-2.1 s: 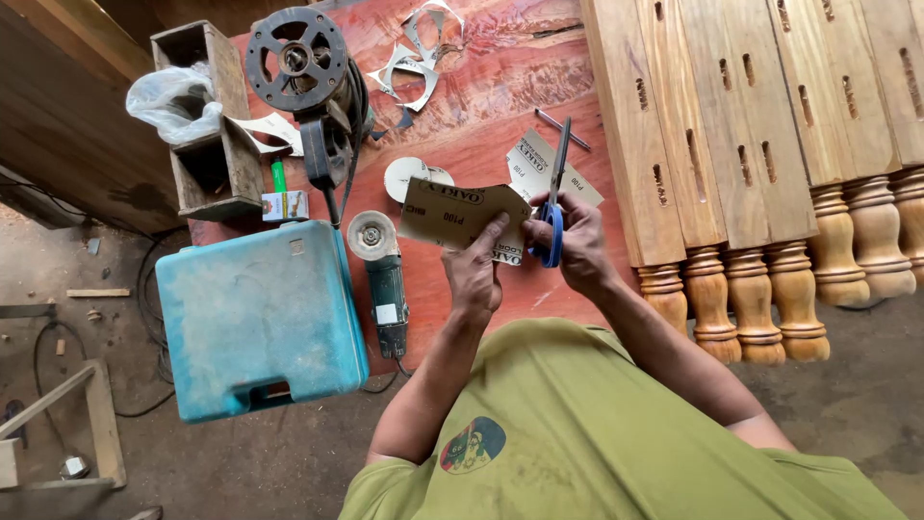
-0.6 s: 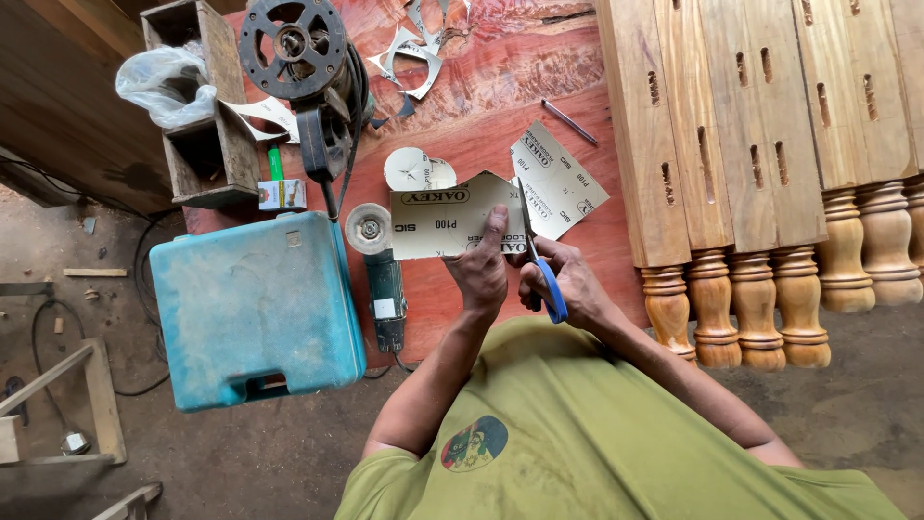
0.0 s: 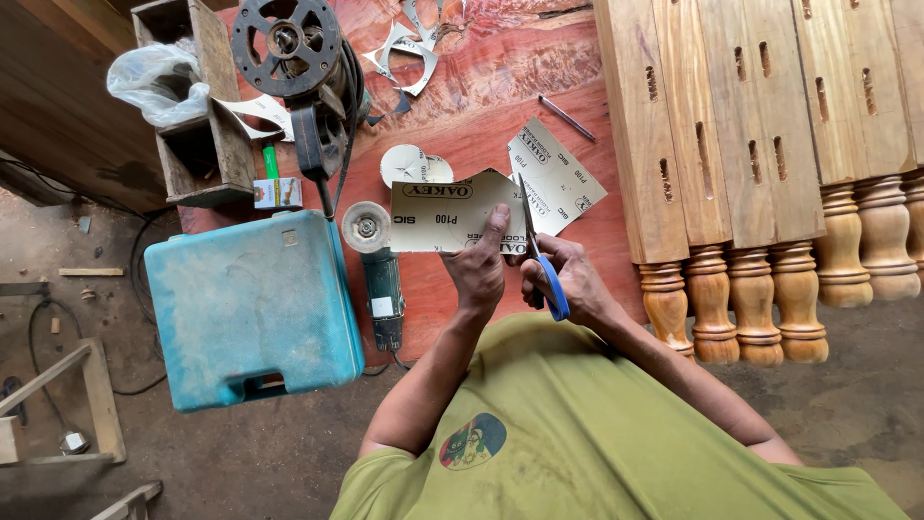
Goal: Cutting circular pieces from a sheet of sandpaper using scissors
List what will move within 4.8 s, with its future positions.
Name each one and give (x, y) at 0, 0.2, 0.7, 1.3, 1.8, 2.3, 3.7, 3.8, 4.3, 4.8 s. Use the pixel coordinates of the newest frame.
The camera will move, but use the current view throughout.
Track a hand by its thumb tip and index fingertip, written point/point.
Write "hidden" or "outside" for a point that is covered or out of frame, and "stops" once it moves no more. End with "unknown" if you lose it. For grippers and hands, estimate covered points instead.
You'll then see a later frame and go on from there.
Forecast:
left hand: (504, 219)/(487, 211) (505, 222)/(488, 214) (512, 221)/(502, 219) (512, 223)/(504, 222) (506, 231)/(497, 230) (511, 225)/(501, 230) (508, 228)/(495, 223) (505, 229)/(493, 224) (509, 238)/(497, 229) (508, 242)/(496, 232)

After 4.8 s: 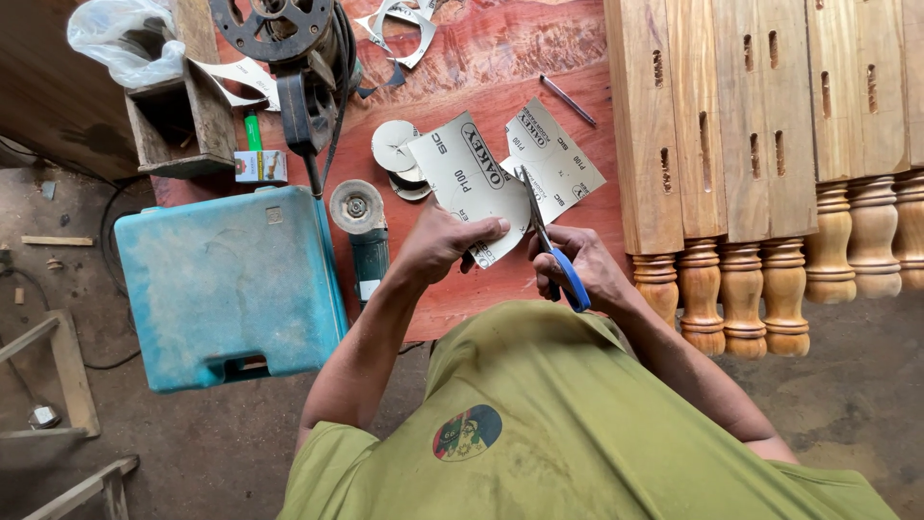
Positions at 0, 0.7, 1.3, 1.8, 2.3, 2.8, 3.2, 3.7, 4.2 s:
sandpaper piece: (472, 186) (475, 191) (478, 195) (480, 199) (480, 193) (482, 173) (483, 174) (488, 175) (492, 175)
left hand: (508, 229)/(495, 218) (508, 237)/(495, 215) (507, 242)/(496, 218) (508, 244)/(490, 216) (496, 217)/(480, 222) (485, 190)/(487, 200) (489, 194)/(491, 209) (487, 195)/(492, 215) (494, 195)/(496, 224)
right hand: (530, 258)/(529, 260) (530, 267)/(532, 267) (531, 270)/(540, 272) (535, 279)/(544, 274) (526, 262)/(530, 263) (511, 254)/(512, 258) (511, 255)/(513, 262) stops

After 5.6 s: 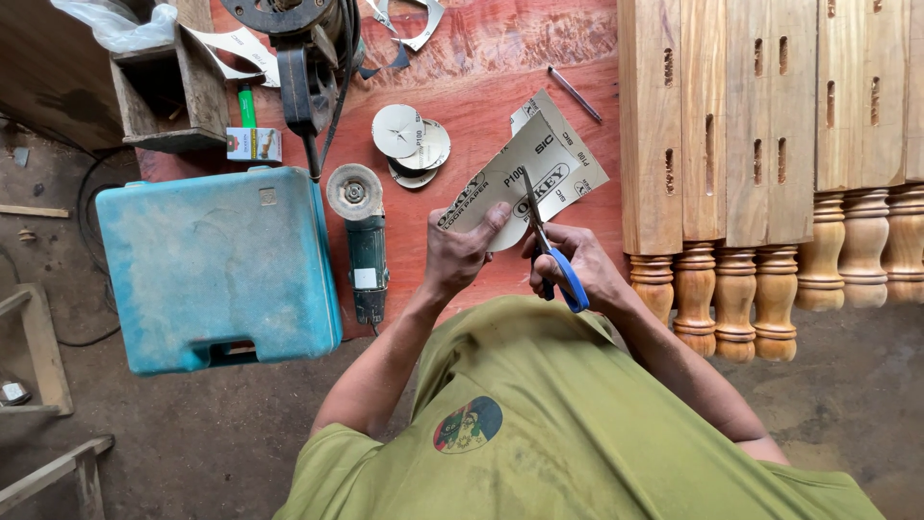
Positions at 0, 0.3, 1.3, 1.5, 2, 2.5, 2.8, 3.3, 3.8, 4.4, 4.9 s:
blue-handled scissors: (543, 241) (543, 240) (543, 241) (543, 241) (542, 241) (537, 235) (520, 227) (524, 227) (535, 222) stops
sandpaper piece: (507, 186) (506, 187) (507, 192) (507, 193) (506, 195) (505, 184) (491, 167) (495, 179) (504, 183) stops
left hand: (506, 200)/(496, 226) (509, 199)/(496, 224) (510, 200)/(482, 215) (516, 213)/(494, 222) (506, 219)/(492, 225) (473, 180)/(477, 193) (481, 166)/(466, 188) (480, 168)/(476, 177) (489, 174)/(489, 181) (489, 180)/(490, 189) (486, 182)/(487, 191)
right hand: (529, 261)/(525, 258) (528, 261)/(525, 260) (527, 262)/(529, 264) (530, 263)/(525, 259) (526, 261)/(526, 261) (522, 248)/(517, 250) (516, 238)/(498, 239) (513, 238)/(503, 237) (518, 239)/(510, 224) (516, 240)/(512, 239) (519, 243)/(526, 255)

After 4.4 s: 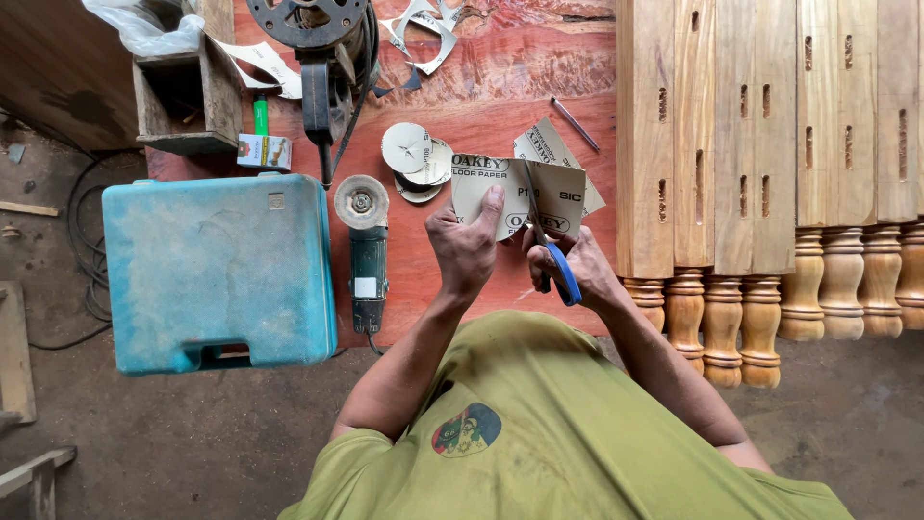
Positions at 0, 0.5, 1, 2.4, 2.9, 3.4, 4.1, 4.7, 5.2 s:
left hand: (497, 193)/(498, 201) (494, 195)/(494, 203) (497, 196)/(497, 206) (504, 187)/(499, 198) (504, 198)/(499, 205) (498, 197)/(495, 206) (500, 191)/(493, 205) (523, 197)/(507, 213) (526, 197)/(514, 213)
right hand: (520, 251)/(516, 251) (523, 254)/(529, 265) (520, 255)/(533, 274) (540, 259)/(527, 249) (534, 257)/(539, 257) (532, 263)/(539, 264) (579, 251)/(523, 246) (537, 256)/(545, 262) (533, 255)/(547, 267)

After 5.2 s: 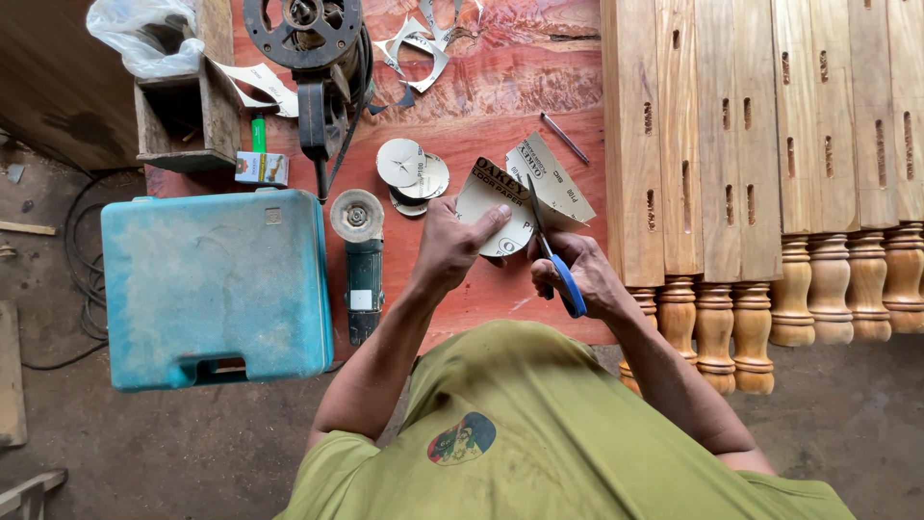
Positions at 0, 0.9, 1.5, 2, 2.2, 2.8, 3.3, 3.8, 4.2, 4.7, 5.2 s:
sandpaper piece: (498, 208) (493, 208) (493, 213) (492, 218) (494, 220) (497, 227) (496, 230) (495, 234) (495, 209) (485, 213) (486, 215)
left hand: (515, 207)/(505, 223) (499, 209)/(492, 217) (496, 216)/(491, 223) (506, 220)/(497, 227) (507, 227)/(497, 232) (509, 231)/(499, 236) (508, 238)/(498, 241) (505, 243)/(498, 247) (481, 184)/(461, 180) (494, 207)/(496, 223) (497, 202)/(499, 225)
right hand: (523, 264)/(538, 276) (524, 270)/(537, 277) (525, 269)/(533, 274) (525, 272)/(531, 273) (531, 277)/(534, 273) (536, 282)/(538, 275) (530, 280)/(539, 279) (531, 283)/(540, 282) (522, 259)/(523, 258) (516, 263)/(514, 263) (519, 266)/(517, 267)

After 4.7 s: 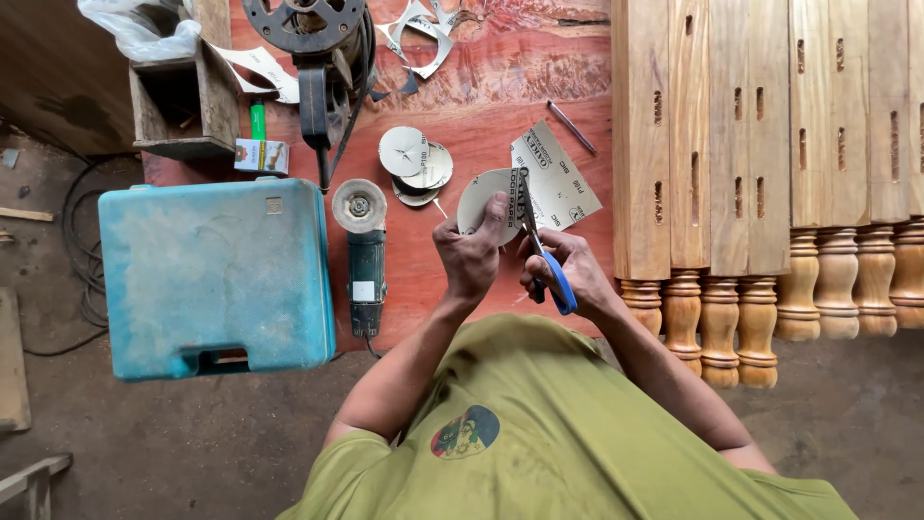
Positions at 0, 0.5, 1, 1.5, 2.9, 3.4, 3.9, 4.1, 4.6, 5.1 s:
sandpaper piece: (491, 207) (492, 209) (493, 211) (492, 216) (495, 226) (493, 229) (490, 230) (489, 230) (489, 235) (478, 239)
left hand: (500, 201)/(502, 217) (503, 196)/(505, 219) (503, 197)/(505, 220) (505, 205)/(502, 229) (513, 216)/(499, 238) (512, 227)/(498, 243) (506, 232)/(494, 247) (509, 229)/(496, 244) (511, 235)/(496, 249) (482, 219)/(476, 243)
right hand: (522, 258)/(519, 259) (525, 262)/(522, 262) (528, 262)/(524, 260) (530, 267)/(525, 262) (535, 275)/(531, 269) (535, 276)/(532, 268) (532, 276)/(528, 269) stops

